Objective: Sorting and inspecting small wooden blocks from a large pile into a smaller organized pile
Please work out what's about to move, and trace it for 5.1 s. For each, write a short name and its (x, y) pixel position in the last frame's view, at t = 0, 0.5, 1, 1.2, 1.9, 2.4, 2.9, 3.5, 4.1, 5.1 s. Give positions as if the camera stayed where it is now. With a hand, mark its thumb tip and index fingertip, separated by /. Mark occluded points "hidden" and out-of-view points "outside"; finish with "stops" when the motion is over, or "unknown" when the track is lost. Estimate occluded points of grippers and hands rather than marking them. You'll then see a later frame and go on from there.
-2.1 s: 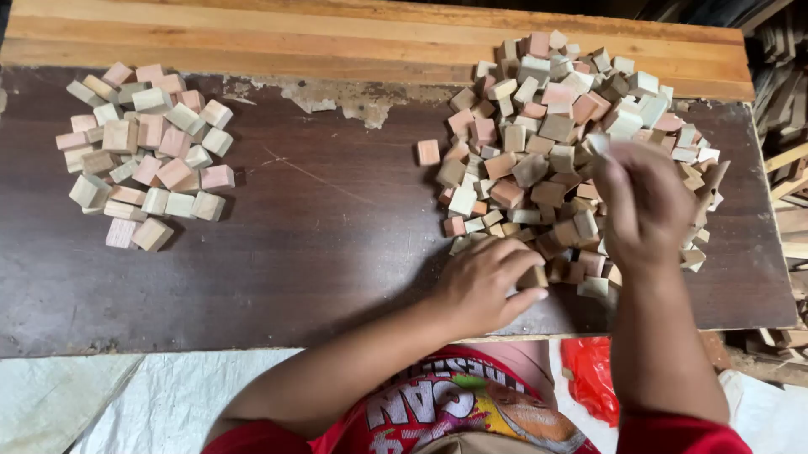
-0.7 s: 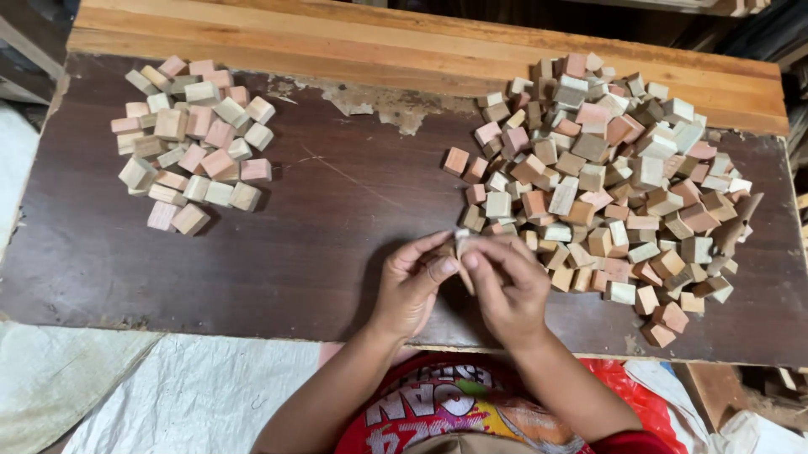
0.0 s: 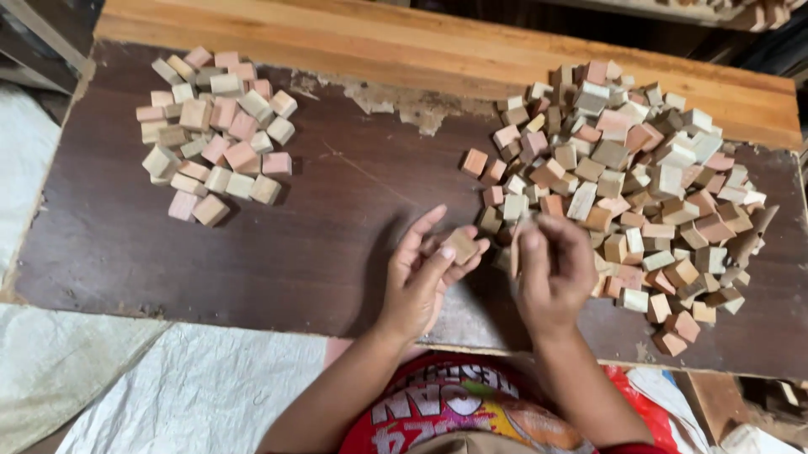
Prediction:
tan wooden block: (460, 246) (470, 253) (470, 260) (461, 262) (476, 271) (475, 275) (466, 278) (474, 276) (466, 293) (485, 298)
folded piece of sandpaper: (518, 247) (475, 278) (482, 278) (475, 281) (492, 276) (490, 283) (479, 284) (481, 286) (510, 275) (499, 277)
left hand: (453, 249)/(445, 210) (467, 250)/(465, 232) (474, 254)/(471, 239) (467, 251)/(466, 240) (480, 268)/(481, 256) (477, 273)/(478, 259) (471, 276)/(478, 263) (468, 272)/(475, 260) (476, 306)/(468, 274) (492, 309)/(489, 281)
right hand: (537, 232)/(543, 219) (470, 274)/(484, 260) (480, 265)/(487, 257) (476, 274)/(484, 263) (486, 255)/(483, 249) (486, 267)/(486, 261) (476, 289)/(478, 283) (481, 293)/(493, 278) (517, 256)/(520, 247) (496, 267)/(510, 265)

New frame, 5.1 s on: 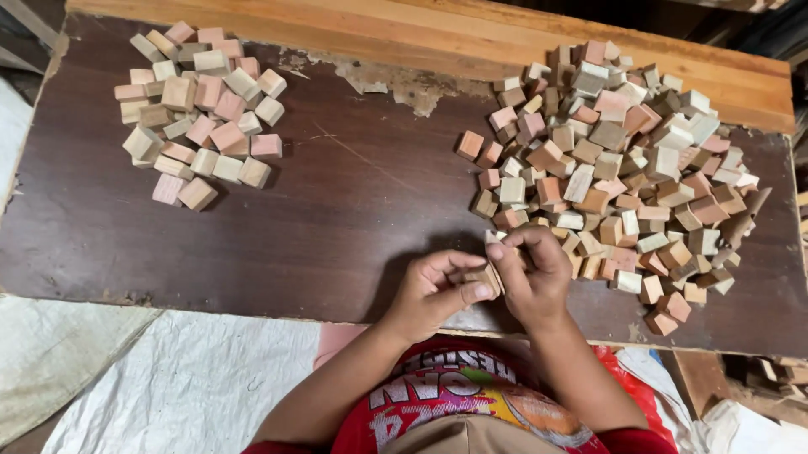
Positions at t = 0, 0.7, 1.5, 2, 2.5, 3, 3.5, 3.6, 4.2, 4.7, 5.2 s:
tan wooden block: (481, 279) (484, 280) (475, 278) (472, 277) (458, 272) (467, 264) (467, 271) (470, 268) (455, 281) (464, 273) (476, 282)
folded piece of sandpaper: (495, 257) (513, 243) (498, 276) (487, 274) (502, 278) (489, 271) (519, 247) (530, 255) (468, 273) (485, 289) (495, 263)
left hand: (488, 289)/(485, 262) (488, 298)/(484, 254) (476, 283)/(472, 259) (483, 290)/(476, 261) (470, 284)/(470, 248) (464, 274)/(467, 243) (453, 274)/(463, 241) (457, 281)/(468, 250) (479, 290)/(470, 274) (476, 286)/(470, 258) (480, 302)/(451, 267)
right hand: (492, 248)/(506, 245) (518, 229)/(526, 220) (517, 263)/(514, 265) (492, 270)/(495, 278) (495, 275)/(516, 273) (477, 270)/(479, 266) (518, 234)/(527, 216) (536, 233)/(536, 224) (468, 279)/(471, 279) (486, 275)/(486, 275) (493, 256)/(494, 254)

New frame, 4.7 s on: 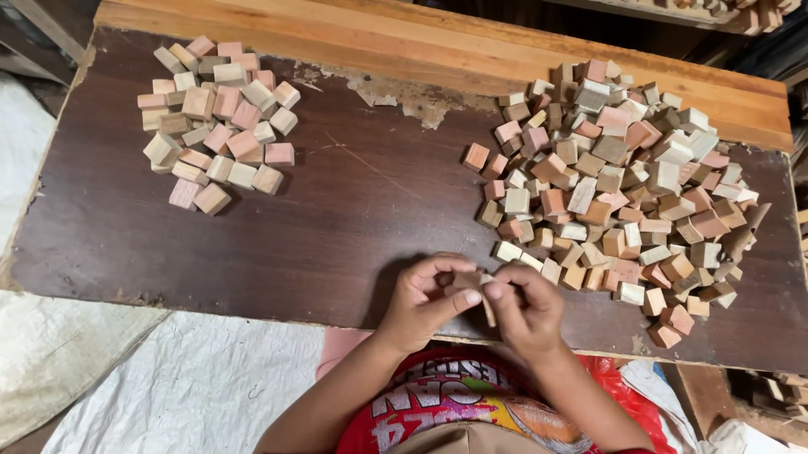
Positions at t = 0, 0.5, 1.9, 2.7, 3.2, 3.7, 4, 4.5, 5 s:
tan wooden block: (467, 282) (479, 292) (480, 306) (270, 165) stops
folded piece of sandpaper: (487, 299) (498, 273) (492, 279) (295, 166) (479, 131) (523, 234) (541, 242) (505, 281) (490, 286)
salmon-pink wooden block: (475, 156) (475, 156) (475, 156) (475, 156) (475, 156) (476, 173) (467, 245) hidden hidden
left hand: (479, 296)/(473, 268) (483, 312)/(455, 277) (481, 322)/(468, 302) (283, 202)/(267, 186) (410, 211)/(411, 173) (473, 188)/(473, 171) (467, 248)/(484, 240) (478, 287)/(484, 281) (476, 270)/(473, 253)
right hand: (488, 285)/(489, 285) (495, 267)/(497, 265) (501, 281)/(487, 285) (269, 153)/(276, 158) (480, 105)/(458, 85) (524, 256)/(528, 209) (528, 230)/(543, 218) (517, 251)/(524, 239) (520, 288)/(496, 275)

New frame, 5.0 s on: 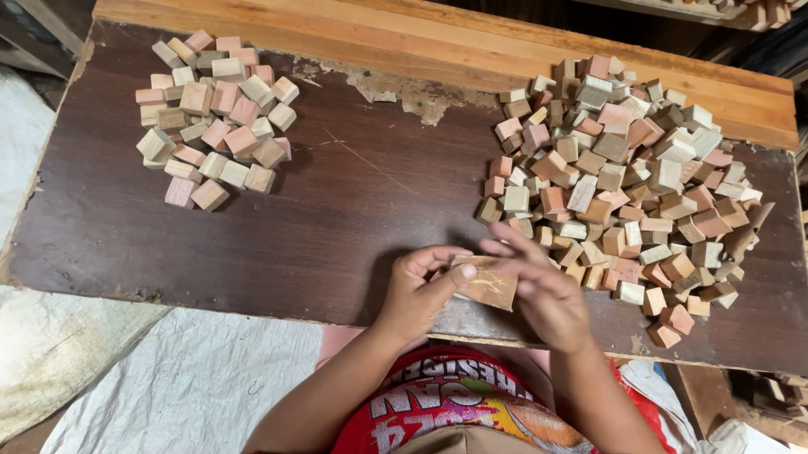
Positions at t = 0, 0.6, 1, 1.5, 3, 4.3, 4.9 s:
folded piece of sandpaper: (486, 281) (533, 264) (490, 283) (502, 264) (548, 257) (500, 278) (510, 253)
salmon-pink wooden block: hidden (443, 265) (469, 274) (467, 259) (468, 269) (479, 277) (475, 271)
left hand: (472, 265)/(470, 248) (449, 281)/(456, 239) (471, 286)/(464, 261) (462, 271)/(459, 240) (466, 288)/(465, 255) (478, 297)/(468, 263) (473, 292)/(465, 260)
right hand: (516, 284)/(492, 270) (517, 265)/(539, 256) (494, 298)/(488, 257) (505, 260)/(501, 235) (556, 261)/(538, 227) (499, 283)/(485, 246) (504, 255)/(497, 235)

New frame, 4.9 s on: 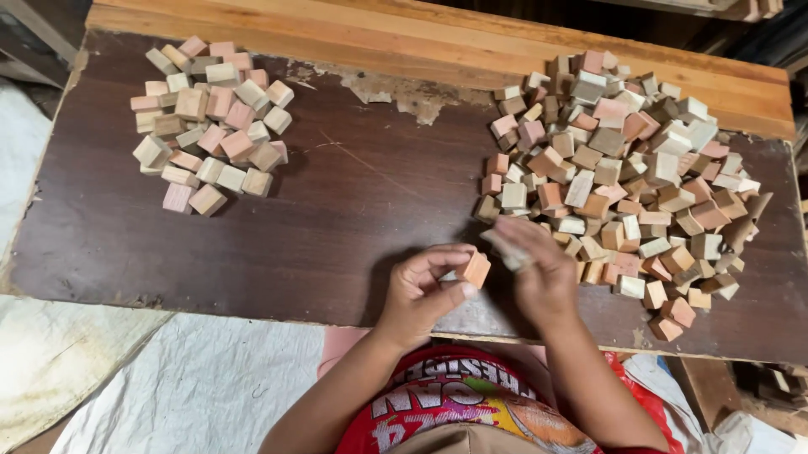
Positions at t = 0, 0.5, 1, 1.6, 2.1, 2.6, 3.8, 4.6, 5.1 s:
folded piece of sandpaper: (509, 250) (502, 279) (498, 293) (480, 296) (504, 296) (518, 260) (499, 277) (554, 256) (504, 297)
salmon-pink wooden block: (475, 269) (468, 262) (470, 270) (457, 274) (470, 275) (477, 282) stops
left hand: (473, 289)/(464, 258) (468, 278)/(448, 235) (480, 281)/(469, 248) (477, 277)/(468, 260) (479, 286)/(468, 266) (491, 299)/(483, 272) (486, 304)/(462, 240) (478, 298)/(465, 255) (486, 300)/(474, 271)
right hand: (503, 251)/(495, 232) (505, 279)/(486, 256) (506, 306)/(483, 271) (486, 313)/(468, 281) (504, 304)/(491, 273) (529, 268)/(508, 243) (498, 270)/(487, 251) (541, 257)/(544, 230) (507, 306)/(490, 278)

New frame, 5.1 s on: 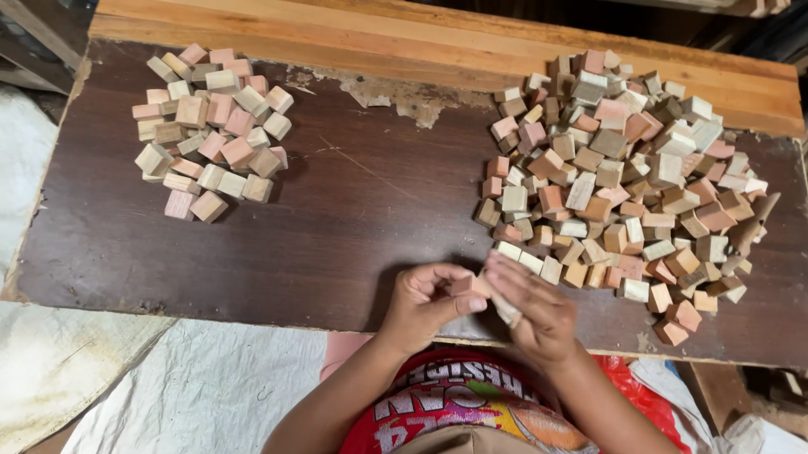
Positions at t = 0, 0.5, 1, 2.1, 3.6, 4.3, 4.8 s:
folded piece of sandpaper: (501, 301) (529, 285) (519, 303) (506, 305) (529, 241) (331, 156) (352, 117)
salmon-pink wooden block: (471, 288) (472, 277) (470, 275) (456, 260) (437, 253) (294, 172) (270, 158)
left hand: (483, 306)/(470, 276) (474, 285)/(469, 257) (467, 280)/(471, 255) (452, 261)/(443, 237) (438, 254)/(427, 239) (305, 210)/(295, 192) (308, 210)/(289, 188)
right hand: (504, 310)/(487, 282) (525, 294)/(515, 263) (516, 315)/(518, 287) (493, 300)/(494, 288) (516, 246)/(502, 214) (312, 187)/(318, 159) (314, 124)/(335, 102)

